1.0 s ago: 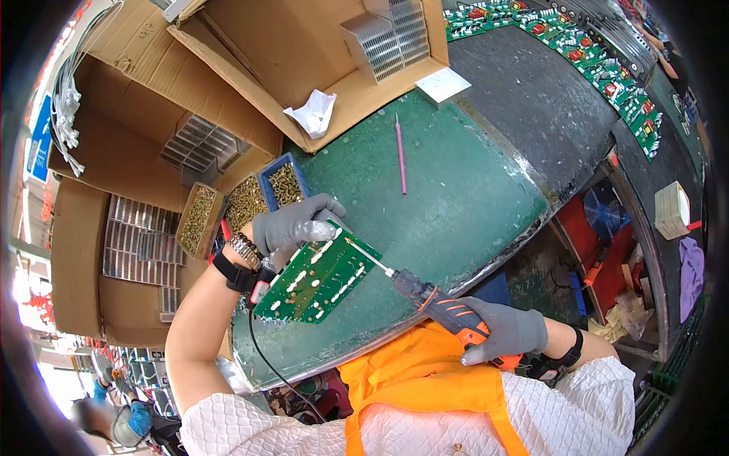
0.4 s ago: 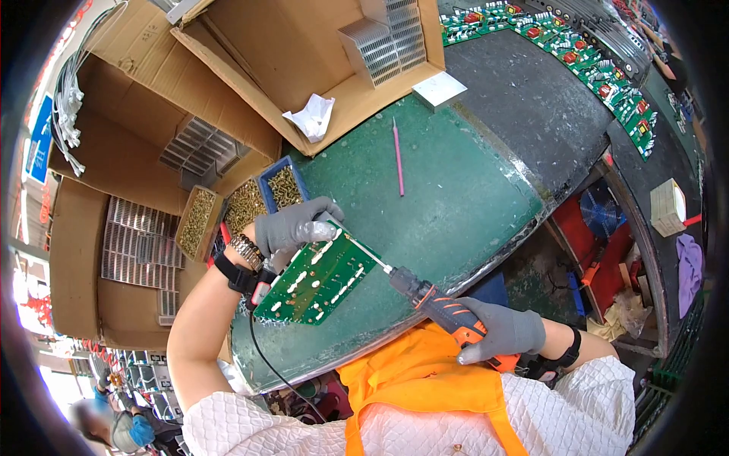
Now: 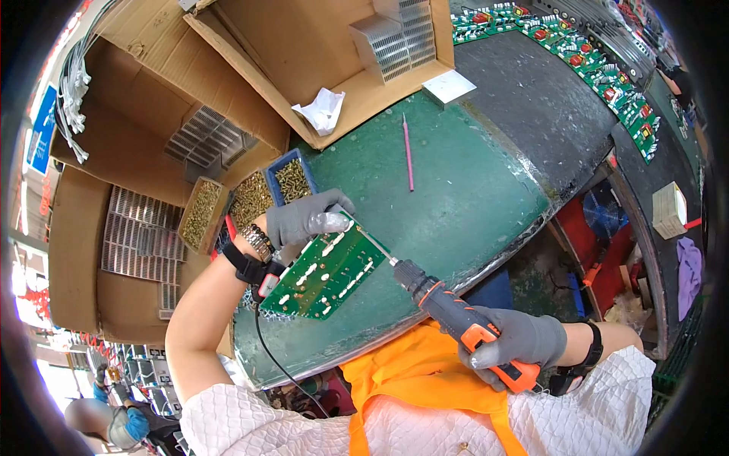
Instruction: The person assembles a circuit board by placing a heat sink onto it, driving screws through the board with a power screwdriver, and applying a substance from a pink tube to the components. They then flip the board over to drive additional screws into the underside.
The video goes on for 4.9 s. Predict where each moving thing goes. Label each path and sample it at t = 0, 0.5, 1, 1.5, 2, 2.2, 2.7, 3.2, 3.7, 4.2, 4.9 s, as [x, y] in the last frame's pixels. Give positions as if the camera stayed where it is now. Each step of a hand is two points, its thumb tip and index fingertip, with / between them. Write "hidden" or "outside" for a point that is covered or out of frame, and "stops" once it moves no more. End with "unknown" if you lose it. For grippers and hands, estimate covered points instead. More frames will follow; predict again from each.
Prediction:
orange and black power screwdriver: [456, 315] [450, 318] [443, 321] [442, 323] [454, 322] [486, 314] [457, 330] [456, 340] [437, 350] [437, 358] [438, 333]
small brass screw: hidden hidden hidden hidden hidden hidden hidden hidden hidden [284, 286] [331, 264]
left hand: [348, 225]/[351, 214] [347, 225]/[349, 213] [347, 227]/[350, 215] [345, 226]/[350, 212] [337, 218]/[340, 199] [264, 207]/[259, 193] [264, 222]/[260, 217] [265, 218]/[266, 212] [253, 248]/[260, 236] [283, 291]/[282, 276] [323, 254]/[322, 197]
right hand: [472, 363]/[458, 343] [462, 376]/[447, 336] [445, 378]/[448, 353] [447, 378]/[445, 355] [470, 379]/[465, 354] [509, 376]/[488, 333] [478, 392]/[462, 339] [473, 404]/[458, 348] [457, 420]/[442, 339] [463, 428]/[443, 356] [449, 386]/[436, 338]

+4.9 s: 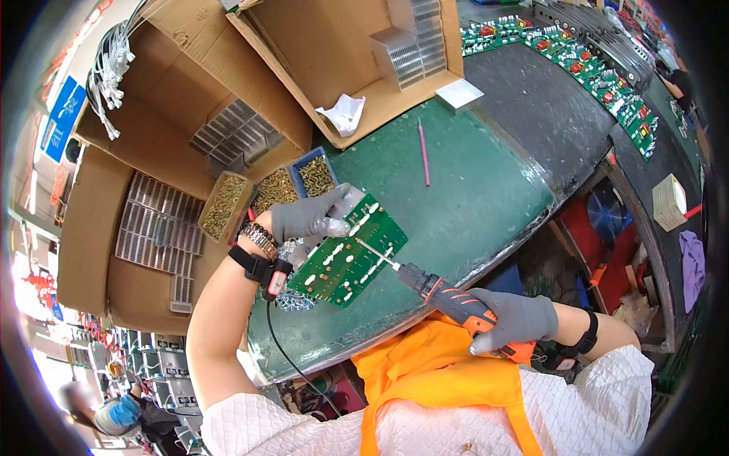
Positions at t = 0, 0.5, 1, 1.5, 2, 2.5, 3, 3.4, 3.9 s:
orange and black power screwdriver: [458, 304] [439, 313] [498, 310] [510, 263] [509, 287] [467, 325] [461, 335] [473, 346] [482, 340]
green circuit board with heat sinks: [350, 251] [350, 252] [350, 253] [404, 227] stops
small silver screw: hidden hidden hidden hidden hidden hidden [361, 265] [378, 276] [413, 272]
right hand: [471, 353]/[455, 313] [449, 356]/[448, 340] [542, 331]/[500, 313] [550, 269]/[493, 268] [543, 306]/[494, 288] [483, 375]/[464, 314] [470, 384]/[459, 324] [494, 389]/[462, 350] [501, 387]/[472, 349]

